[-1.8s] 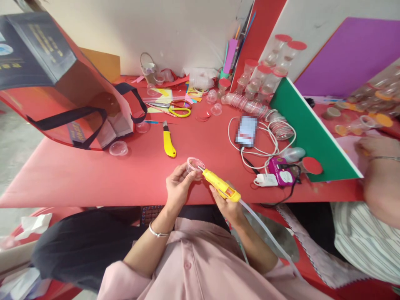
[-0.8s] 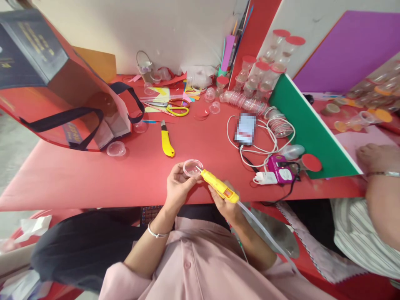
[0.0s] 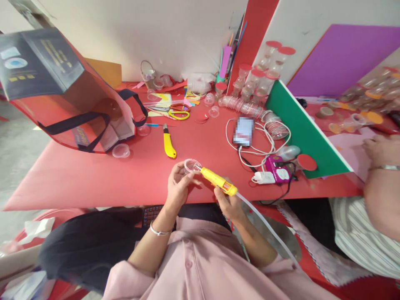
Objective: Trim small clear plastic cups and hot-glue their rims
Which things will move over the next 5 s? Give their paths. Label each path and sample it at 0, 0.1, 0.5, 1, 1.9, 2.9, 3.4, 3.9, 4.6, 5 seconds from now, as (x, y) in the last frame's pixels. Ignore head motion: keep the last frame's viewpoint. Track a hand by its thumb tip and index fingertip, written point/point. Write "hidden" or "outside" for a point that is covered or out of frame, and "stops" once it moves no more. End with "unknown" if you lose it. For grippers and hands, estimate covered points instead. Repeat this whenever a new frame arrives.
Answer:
right hand: (216, 187)/(214, 182) (217, 187)/(215, 182) (216, 187)/(215, 189) (217, 187)/(214, 188) (210, 191)/(208, 191) (216, 189)/(206, 185) (217, 188)/(206, 184) (211, 189)/(208, 186) (213, 189)/(207, 185) (210, 188)/(206, 183)

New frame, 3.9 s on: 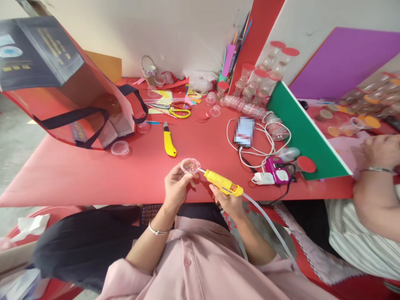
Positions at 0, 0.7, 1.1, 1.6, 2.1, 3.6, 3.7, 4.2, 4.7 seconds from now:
left hand: (194, 173)/(191, 161) (192, 172)/(190, 162) (193, 173)/(191, 162) (197, 174)/(192, 161) (195, 173)/(191, 164) (192, 170)/(185, 159) (190, 170)/(181, 160) (192, 172)/(180, 163) (191, 171)/(180, 163)

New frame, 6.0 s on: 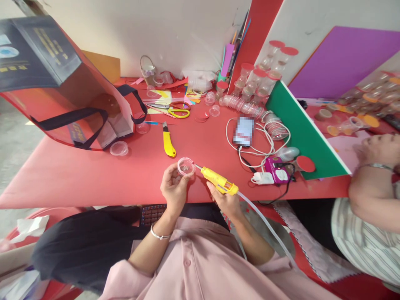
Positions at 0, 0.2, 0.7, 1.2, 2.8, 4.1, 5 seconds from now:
left hand: (191, 172)/(181, 164) (191, 173)/(180, 165) (192, 174)/(180, 165) (192, 174)/(182, 165) (191, 173)/(189, 161) stops

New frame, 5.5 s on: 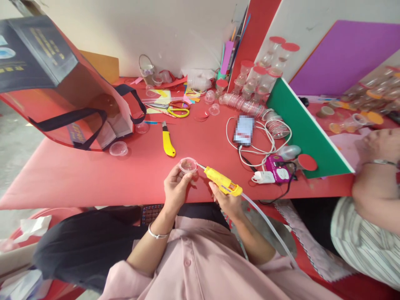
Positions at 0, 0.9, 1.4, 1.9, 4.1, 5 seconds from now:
left hand: (192, 172)/(187, 161) (191, 173)/(189, 162) (192, 174)/(189, 163) (192, 172)/(186, 163) (190, 172)/(184, 161) (187, 173)/(176, 166)

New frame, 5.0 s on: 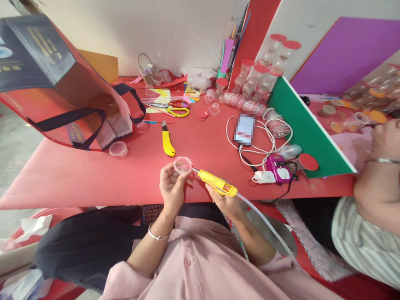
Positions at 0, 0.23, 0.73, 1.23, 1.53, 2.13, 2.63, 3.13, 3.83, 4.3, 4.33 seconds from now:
small clear plastic cup: (182, 166) (182, 166) (183, 166) (186, 165) (189, 166) stops
left hand: (186, 173)/(175, 166) (186, 172)/(176, 166) (186, 173)/(176, 166) (188, 172)/(180, 164) (190, 173)/(184, 165) (189, 174)/(184, 166) (190, 173)/(185, 165) stops

